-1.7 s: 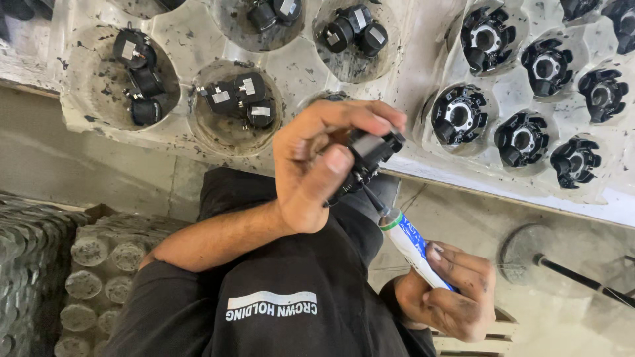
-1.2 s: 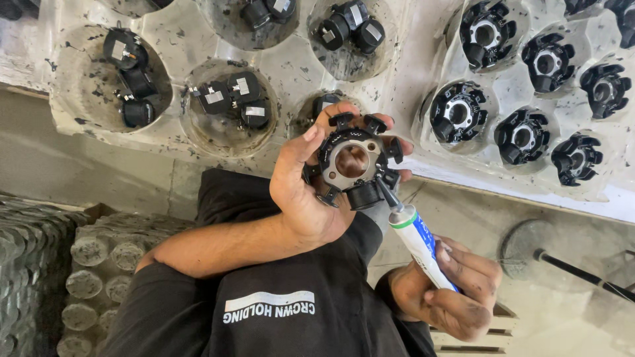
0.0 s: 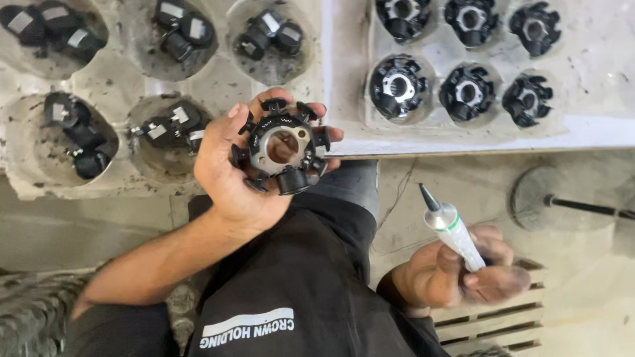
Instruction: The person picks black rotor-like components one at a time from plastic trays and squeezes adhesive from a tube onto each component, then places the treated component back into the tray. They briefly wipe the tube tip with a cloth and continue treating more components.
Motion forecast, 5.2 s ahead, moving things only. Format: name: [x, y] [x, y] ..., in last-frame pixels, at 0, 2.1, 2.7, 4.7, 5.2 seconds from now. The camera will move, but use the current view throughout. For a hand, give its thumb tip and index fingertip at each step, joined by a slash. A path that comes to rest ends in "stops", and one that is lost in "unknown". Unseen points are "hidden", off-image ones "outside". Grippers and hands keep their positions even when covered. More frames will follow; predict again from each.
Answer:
adhesive tube: [452, 233] [496, 122] [339, 118] [288, 85] [288, 85]
full clear tray of rotors: [468, 50] [468, 50] [468, 50] outside [627, 107]
left hand: [235, 108]/[286, 100] outside [391, 76]/[391, 82] [437, 106]/[419, 85] [560, 81]/[568, 41]
right hand: [457, 243]/[484, 270] [621, 94]/outside [435, 111]/[447, 82] unknown

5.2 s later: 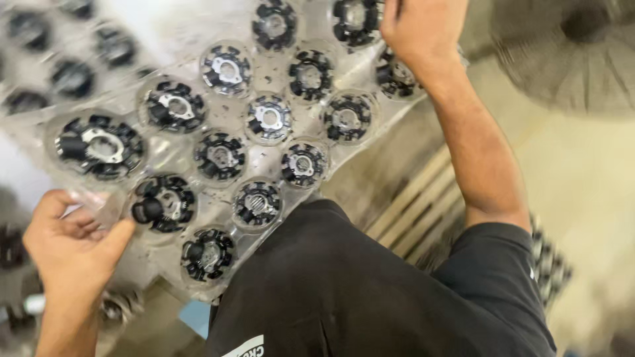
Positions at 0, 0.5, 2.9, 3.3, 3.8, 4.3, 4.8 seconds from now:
full clear tray of rotors: [253, 124] [376, 186] [553, 268] [553, 268] [553, 268] hidden hidden
left hand: [128, 222]/[92, 210] [248, 151]/[247, 124] [551, 242]/[557, 235] [515, 235]/[516, 230] [399, 183]/[400, 172] [278, 160]/[269, 148] [215, 166]/[200, 162]

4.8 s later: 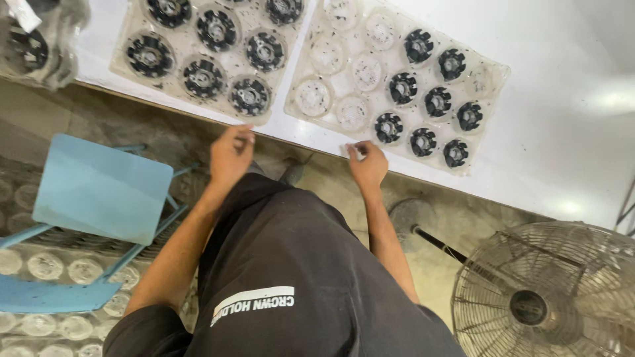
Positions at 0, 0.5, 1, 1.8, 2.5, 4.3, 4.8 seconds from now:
adhesive tube: [22, 14] [22, 14] [22, 14] [22, 14] [22, 14] hidden outside
full clear tray of rotors: [213, 30] [213, 30] [213, 30] [223, 26] outside [257, 21] [257, 21]
half-filled clear tray: [397, 84] [400, 83] [429, 97] stops
blue folding chair: [101, 190] [101, 190] [101, 190] [101, 190] [123, 204] [97, 154] [97, 154]
left hand: [255, 131]/[255, 117] [313, 84]/[290, 45] [345, 83]/[345, 57] [154, 64]/[138, 42] [136, 215]/[152, 213] unknown
right hand: [345, 138]/[357, 139] [426, 144]/[406, 147] [456, 155]/[446, 156] [299, 61]/[298, 65] [302, 56]/[313, 52] [309, 79]/[310, 77] [330, 73]/[336, 80]

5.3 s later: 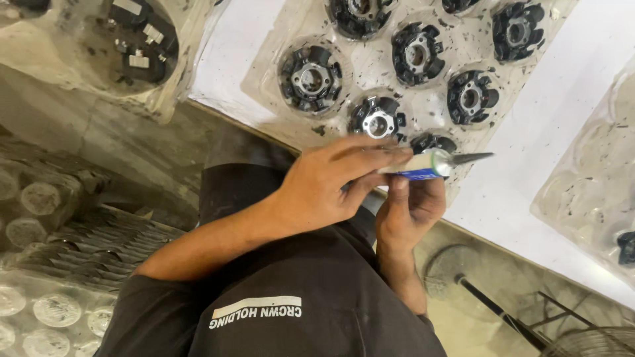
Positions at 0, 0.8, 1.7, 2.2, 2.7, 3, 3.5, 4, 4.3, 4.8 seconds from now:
adhesive tube: [422, 166] [450, 187] [391, 228] [383, 221] [383, 218] [381, 217] [391, 213] [383, 207] [392, 194] [457, 211]
black rotor component: [311, 77] [339, 109] [327, 156] [333, 152] [332, 139] [324, 135] [321, 138] [320, 133] [300, 100] [313, 84]
left hand: [382, 171]/[395, 143] [340, 156]/[323, 122] [303, 171]/[357, 127] [330, 155]/[362, 131] [325, 140]/[356, 116] [293, 119]/[332, 107] [272, 106]/[325, 103] [272, 102]/[324, 97] [258, 64]/[308, 58] [342, 44]/[347, 21]
right hand: [407, 173]/[416, 156] [448, 203]/[469, 210] [401, 223]/[423, 267] [404, 227]/[408, 268] [400, 224]/[409, 269] [398, 225]/[409, 268] [404, 221]/[408, 261] [400, 217]/[406, 259] [404, 207]/[423, 240] [460, 225]/[478, 252]

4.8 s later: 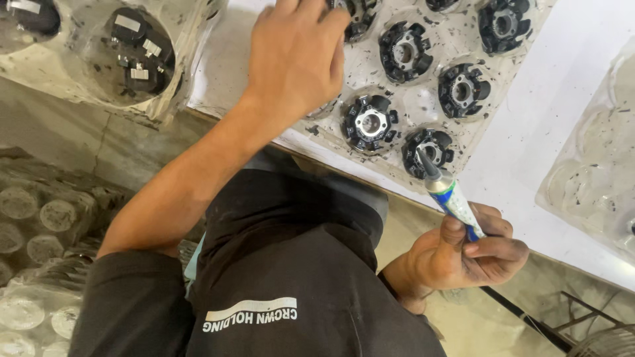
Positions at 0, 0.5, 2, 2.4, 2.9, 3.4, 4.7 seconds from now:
adhesive tube: [451, 201] [456, 191] [403, 221] [403, 221] [411, 221] [407, 215] [465, 217]
black rotor component: [355, 14] hidden [336, 159] [332, 142] [328, 143] [329, 141] hidden
right hand: [457, 216]/[479, 243] [460, 207]/[479, 224] [407, 227]/[425, 272] [413, 229]/[427, 272] [416, 229]/[433, 268] [408, 221]/[428, 263] [467, 235]/[488, 267]

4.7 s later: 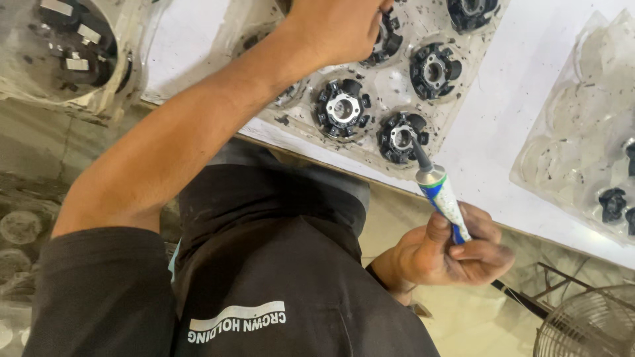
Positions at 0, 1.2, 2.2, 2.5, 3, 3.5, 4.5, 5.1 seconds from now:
adhesive tube: [442, 198] [399, 214] [389, 208] [390, 207] [397, 206] [391, 203] [449, 210] [456, 213]
black rotor component: [382, 37] [338, 133] [328, 128] [325, 118] [319, 132] [317, 129] hidden [381, 35]
black rotor component: [342, 108] [342, 108] [342, 108] [342, 108] [342, 108] [342, 108] [342, 108] [358, 113]
left hand: [371, 18]/[366, 13] [336, 152]/[363, 101] [339, 137]/[361, 110] [328, 129]/[347, 100] [283, 117]/[322, 100] [278, 105]/[322, 101] [392, 33]/[393, 23] [372, 145]/[338, 116]
right hand: [443, 216]/[465, 246] [402, 213]/[443, 253] [404, 210]/[417, 252] [403, 210]/[419, 253] [405, 210]/[421, 251] [397, 211]/[415, 251] [448, 220]/[466, 259] [460, 224]/[473, 256]

